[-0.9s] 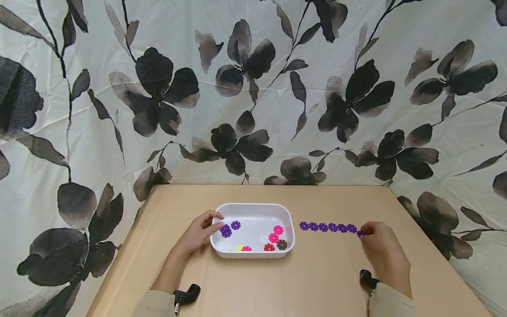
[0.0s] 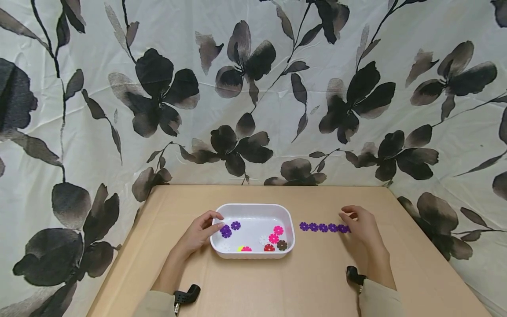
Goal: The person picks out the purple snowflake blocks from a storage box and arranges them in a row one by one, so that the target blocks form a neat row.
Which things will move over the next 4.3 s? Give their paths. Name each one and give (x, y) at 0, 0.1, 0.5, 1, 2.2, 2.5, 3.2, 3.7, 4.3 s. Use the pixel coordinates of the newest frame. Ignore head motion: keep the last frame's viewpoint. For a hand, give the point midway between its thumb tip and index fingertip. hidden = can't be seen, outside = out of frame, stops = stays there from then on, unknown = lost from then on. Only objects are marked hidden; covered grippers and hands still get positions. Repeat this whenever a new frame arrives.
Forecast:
purple snowflake block: (226, 230) (226, 230) (226, 230) (226, 230) (228, 228) (235, 229) (238, 234) (261, 217) (345, 210)
right hand: (342, 213) (333, 209) (307, 204) (274, 205) (228, 236) (229, 235) (235, 237) (259, 219) (346, 211)

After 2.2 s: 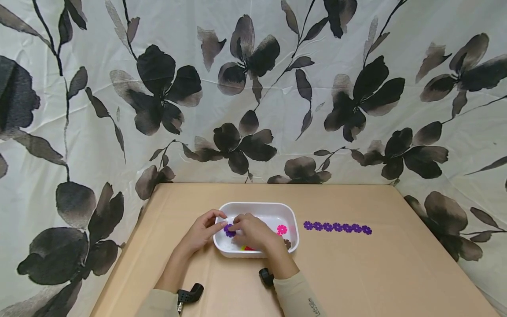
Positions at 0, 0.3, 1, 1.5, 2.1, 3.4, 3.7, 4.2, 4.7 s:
purple snowflake block: (229, 229) (236, 230) (239, 235) (262, 219) (351, 214) (375, 230) stops
right hand: (229, 236) (230, 235) (235, 238) (260, 220) (353, 214) (380, 227) (371, 215) (306, 193) (241, 217)

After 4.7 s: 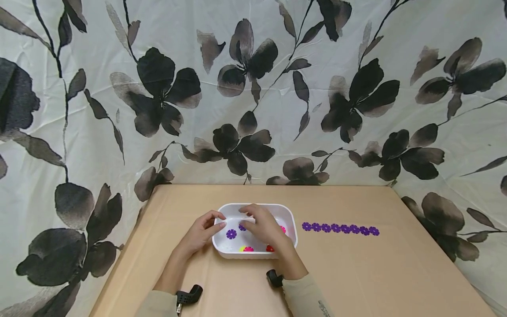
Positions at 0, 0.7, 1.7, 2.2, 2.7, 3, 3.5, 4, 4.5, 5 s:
purple snowflake block: (242, 226) (247, 228) (249, 229) (262, 213) (312, 211) (351, 214) (374, 227) (375, 230) stops
right hand: (239, 217) (240, 232) (240, 236) (258, 215) (310, 210) (350, 214) (374, 227) (377, 230) (377, 229) (382, 222)

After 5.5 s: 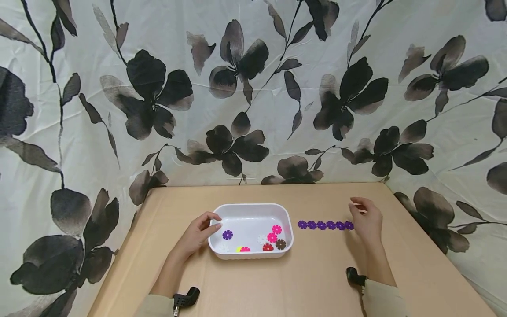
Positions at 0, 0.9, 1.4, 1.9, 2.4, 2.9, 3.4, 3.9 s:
purple snowflake block: (227, 235) (227, 235) (227, 235) (229, 235) (236, 235) (241, 235) (257, 219) (337, 207)
right hand: (351, 202) (237, 207) (224, 230) (228, 241) (232, 239) (238, 239) (253, 222) (337, 207)

